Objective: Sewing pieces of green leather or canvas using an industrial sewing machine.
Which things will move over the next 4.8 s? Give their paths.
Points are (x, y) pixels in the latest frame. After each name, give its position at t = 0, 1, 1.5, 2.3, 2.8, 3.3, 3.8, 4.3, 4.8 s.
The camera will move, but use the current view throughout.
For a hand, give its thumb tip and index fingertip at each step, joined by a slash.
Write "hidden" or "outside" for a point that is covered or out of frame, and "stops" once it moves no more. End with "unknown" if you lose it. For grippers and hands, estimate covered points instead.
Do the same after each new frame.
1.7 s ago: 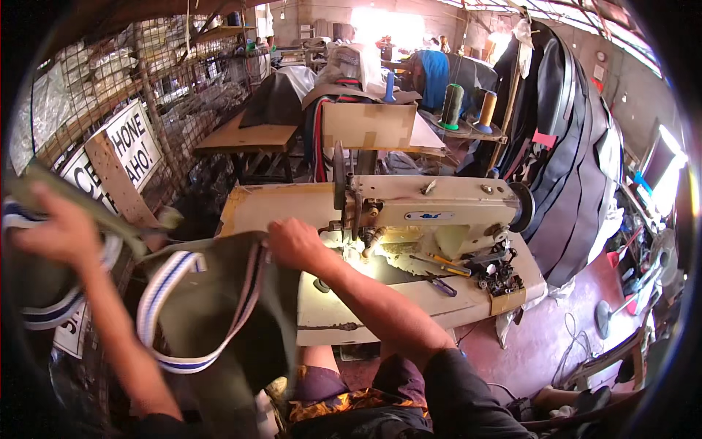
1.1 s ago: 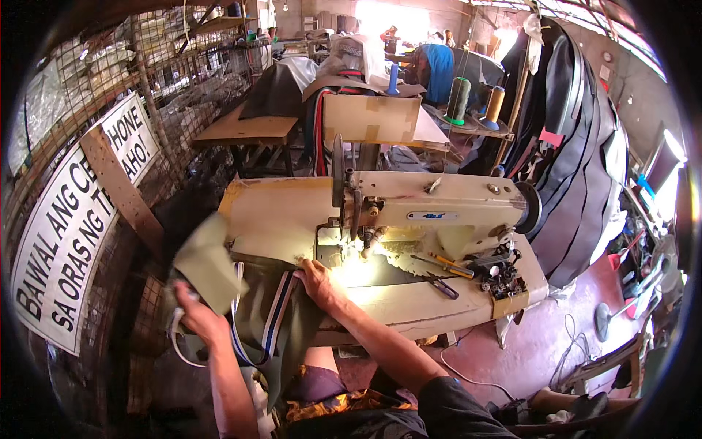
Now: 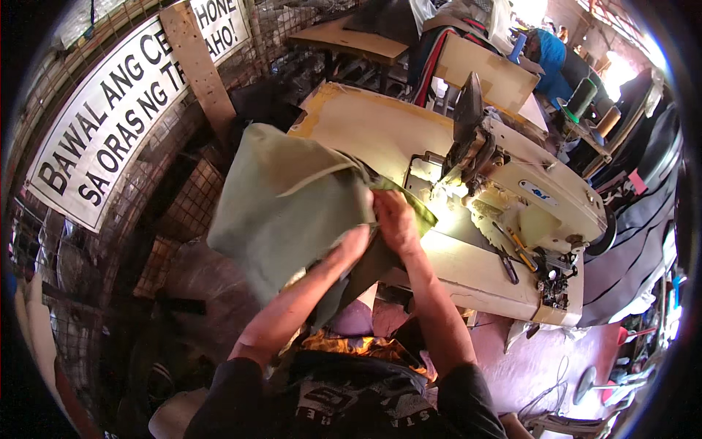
green canvas bag piece with zipper and striped handles: (302, 214) (321, 218) (329, 217) (339, 267) (344, 260) stops
left hand: (361, 196)/(354, 183) (391, 237)/(376, 216) (393, 260)/(376, 234) (343, 175)/(348, 178) (289, 153)/(295, 157) (301, 188)/(305, 183) (307, 164)/(298, 155) (310, 126)/(314, 132) (277, 150)/(287, 157)
right hand: (378, 202)/(374, 190) (375, 200)/(383, 193) (402, 212)/(405, 210) (393, 235)/(392, 215) (414, 269)/(398, 248) (412, 277)/(396, 256) (408, 285)/(387, 267) (408, 289)/(392, 263) (407, 300)/(390, 275)

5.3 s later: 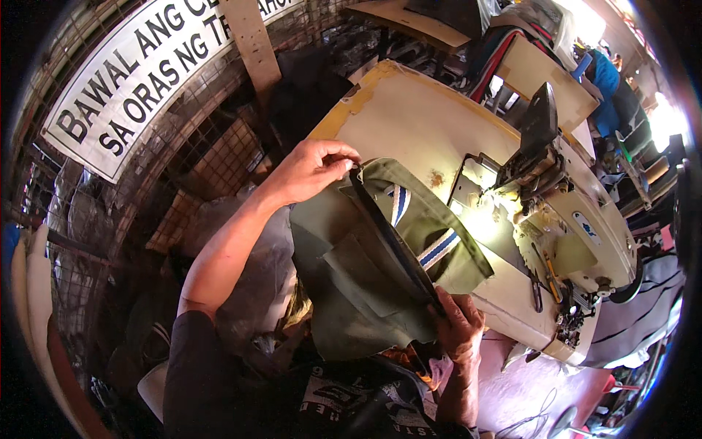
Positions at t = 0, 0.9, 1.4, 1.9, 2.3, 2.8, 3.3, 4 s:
left hand: (350, 165)/(357, 161) (338, 180)/(338, 173) (341, 202)/(351, 206) (329, 197)/(327, 204) (334, 173)/(340, 175) (351, 170)/(366, 161) (345, 215)/(347, 195) (349, 172)/(375, 171)
right hand: (432, 312)/(439, 290) (405, 339)/(396, 311) (360, 356)/(343, 313) (375, 344)/(368, 305) (428, 300)/(443, 270) (451, 261)/(461, 243) (456, 260)/(463, 249) (449, 277)/(456, 250)

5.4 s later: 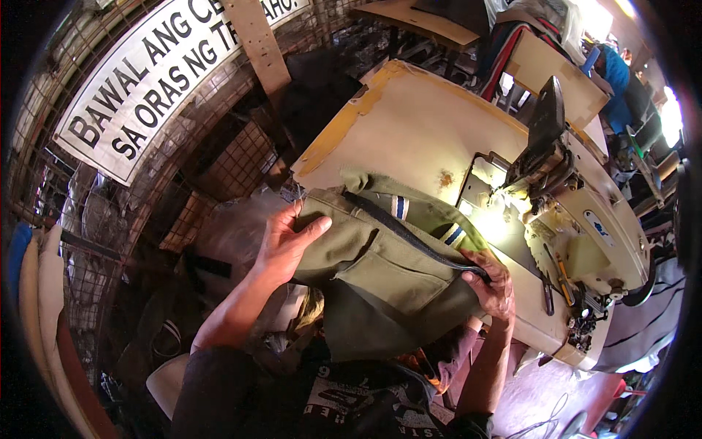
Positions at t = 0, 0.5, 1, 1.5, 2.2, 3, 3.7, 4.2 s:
green canvas bag piece with zipper and striped handles: (378, 269) (385, 266) (390, 267) (392, 269) (392, 272) (398, 275) (391, 268) (394, 267)
left hand: (327, 224)/(330, 207) (329, 212)/(320, 166) (331, 217)/(332, 197) (333, 215)/(332, 203) (334, 223)/(330, 219) (350, 192)/(351, 193) (346, 172)/(351, 176) (341, 188)/(359, 182)
right hand: (462, 275)/(464, 252) (462, 278)/(463, 258) (462, 284)/(461, 262) (461, 284)/(463, 266) (459, 294)/(465, 279) (452, 302)/(455, 283) (467, 285)/(473, 273) (470, 295)/(473, 277)

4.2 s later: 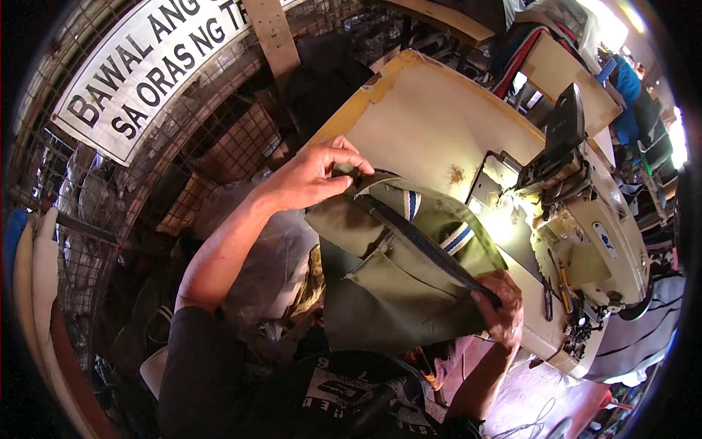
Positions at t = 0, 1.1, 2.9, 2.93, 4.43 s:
green canvas bag piece with zipper and striped handles: (400, 263) (396, 278) (392, 264) (392, 263) (415, 229)
left hand: (351, 178)/(370, 172) (362, 223)/(368, 192) (370, 175)/(392, 150) (371, 175)/(389, 147) (377, 131)/(381, 117)
right hand: (473, 295)/(478, 278) (449, 306)/(447, 283) (430, 219)/(434, 198) (428, 230)/(437, 209) (466, 265)/(492, 247)

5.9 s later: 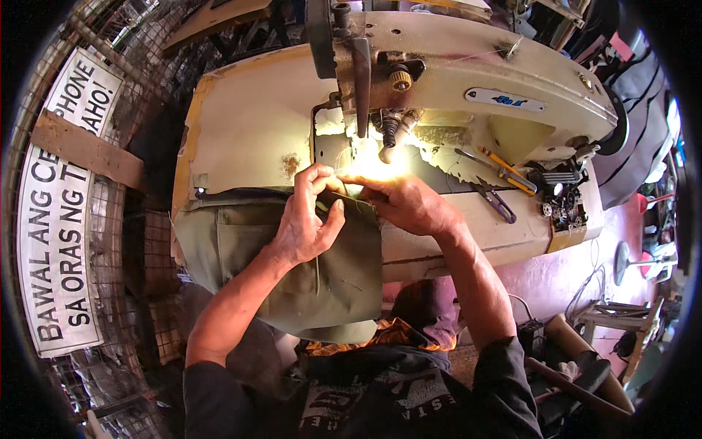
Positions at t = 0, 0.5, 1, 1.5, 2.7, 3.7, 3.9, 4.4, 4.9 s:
dark thread snips: (496, 202) (496, 202) (496, 202) (472, 194) (498, 192) (507, 203) stops
left hand: (338, 205)/(329, 168) (355, 206)/(364, 186) (385, 216)/(383, 209) (368, 219)/(369, 217) (381, 249)/(377, 247) (348, 181)/(350, 163) (351, 189)/(344, 183) (349, 193)/(344, 186) (346, 196)/(347, 192)
right hand: (373, 203)/(346, 176) (446, 202)/(446, 200) (434, 238)/(439, 227) (483, 212)/(481, 199) (482, 208)/(494, 184) (531, 302)/(535, 286) (460, 277)/(463, 257) (361, 265)/(371, 234) (363, 261)/(364, 236)

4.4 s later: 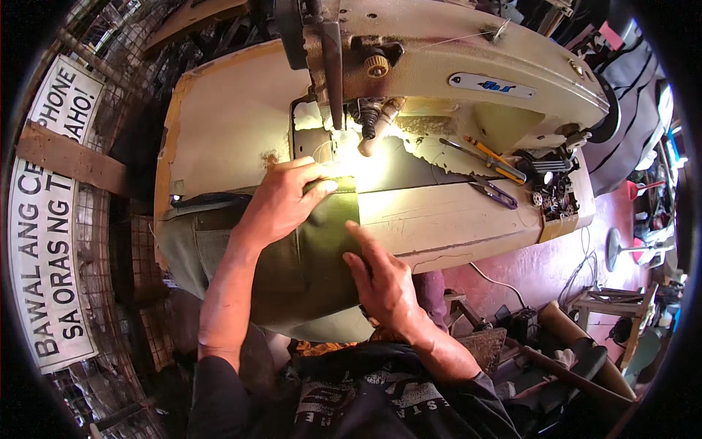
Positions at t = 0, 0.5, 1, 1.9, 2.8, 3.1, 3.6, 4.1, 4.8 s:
green canvas bag piece with zipper and striped handles: (269, 252) (268, 260) (268, 258) (261, 256) (259, 228) stops
left hand: (330, 188)/(326, 181) (328, 192)/(329, 187) (328, 193)/(337, 184) (337, 209)/(344, 183) (323, 173)/(330, 153) (325, 175)/(331, 153) (324, 171)/(334, 155) (320, 173)/(334, 152) (327, 171)/(332, 157)
right hand: (346, 262)/(354, 230) (348, 259)/(348, 232) (347, 264)/(343, 233) (357, 235)/(354, 204) (344, 203)/(342, 164) (348, 203)/(349, 165) (352, 205)/(343, 173) (350, 203)/(343, 169) (389, 197)/(383, 171)

